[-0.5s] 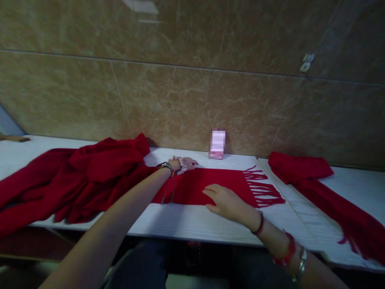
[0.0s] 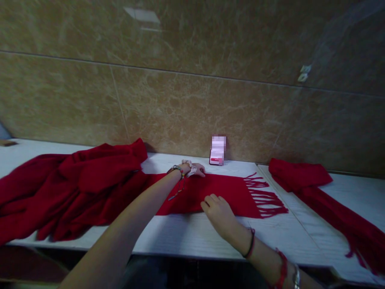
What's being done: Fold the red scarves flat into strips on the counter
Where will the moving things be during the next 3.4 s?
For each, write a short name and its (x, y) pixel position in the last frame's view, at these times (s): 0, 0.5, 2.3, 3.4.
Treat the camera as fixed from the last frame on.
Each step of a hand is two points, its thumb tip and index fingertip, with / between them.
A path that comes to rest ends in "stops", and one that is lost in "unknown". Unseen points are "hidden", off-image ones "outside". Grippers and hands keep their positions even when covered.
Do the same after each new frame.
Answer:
red fringed scarf: (180, 196) (181, 196) (174, 204) (192, 194)
right hand: (207, 208)/(203, 209) (229, 186)/(217, 179) (222, 181)/(217, 173) (249, 186)/(245, 178)

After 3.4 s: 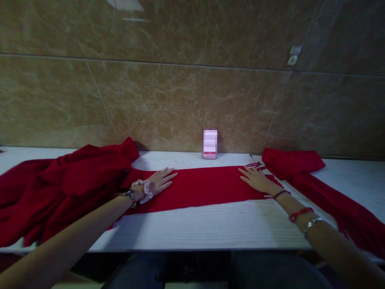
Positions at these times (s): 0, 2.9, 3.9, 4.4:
red fringed scarf: (183, 189) (176, 191) (169, 188) (162, 189)
right hand: (242, 177)/(238, 169) (207, 194)/(203, 194) (241, 191)/(231, 185) (233, 176)/(226, 171)

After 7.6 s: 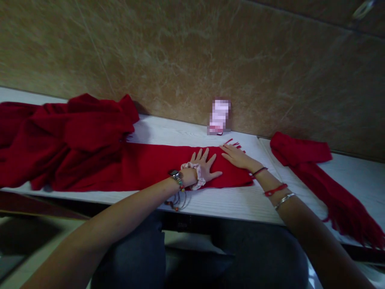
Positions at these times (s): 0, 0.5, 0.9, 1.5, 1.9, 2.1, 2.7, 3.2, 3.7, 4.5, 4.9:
left hand: (221, 172)/(213, 155) (223, 173)/(213, 155) (221, 170)/(213, 153) (222, 175)/(219, 157) (218, 171)/(213, 155) (218, 173)/(213, 156) (210, 165)/(204, 151) (207, 164)/(202, 152) (205, 165)/(202, 154) (219, 175)/(218, 160) (223, 165)/(220, 152)
right hand: (223, 154)/(220, 146) (235, 149)/(230, 143) (237, 148)/(235, 151) (232, 156)/(227, 146) (233, 162)/(230, 152) (226, 162)/(222, 149) (219, 172)/(213, 155) (216, 177)/(210, 159) (222, 189)/(215, 165) (230, 173)/(224, 156) (231, 169)/(227, 154)

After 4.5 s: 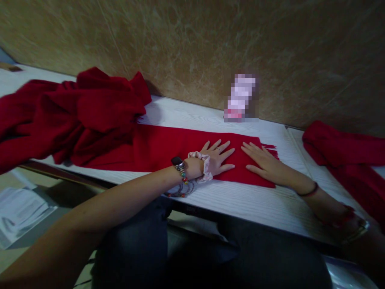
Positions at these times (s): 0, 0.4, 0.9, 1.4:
left hand: (232, 167)/(233, 150) (238, 156)/(236, 141) (238, 155)/(234, 141) (238, 156)/(231, 137)
right hand: (245, 166)/(239, 146) (247, 161)/(243, 144) (243, 148)/(241, 133) (245, 143)/(242, 134)

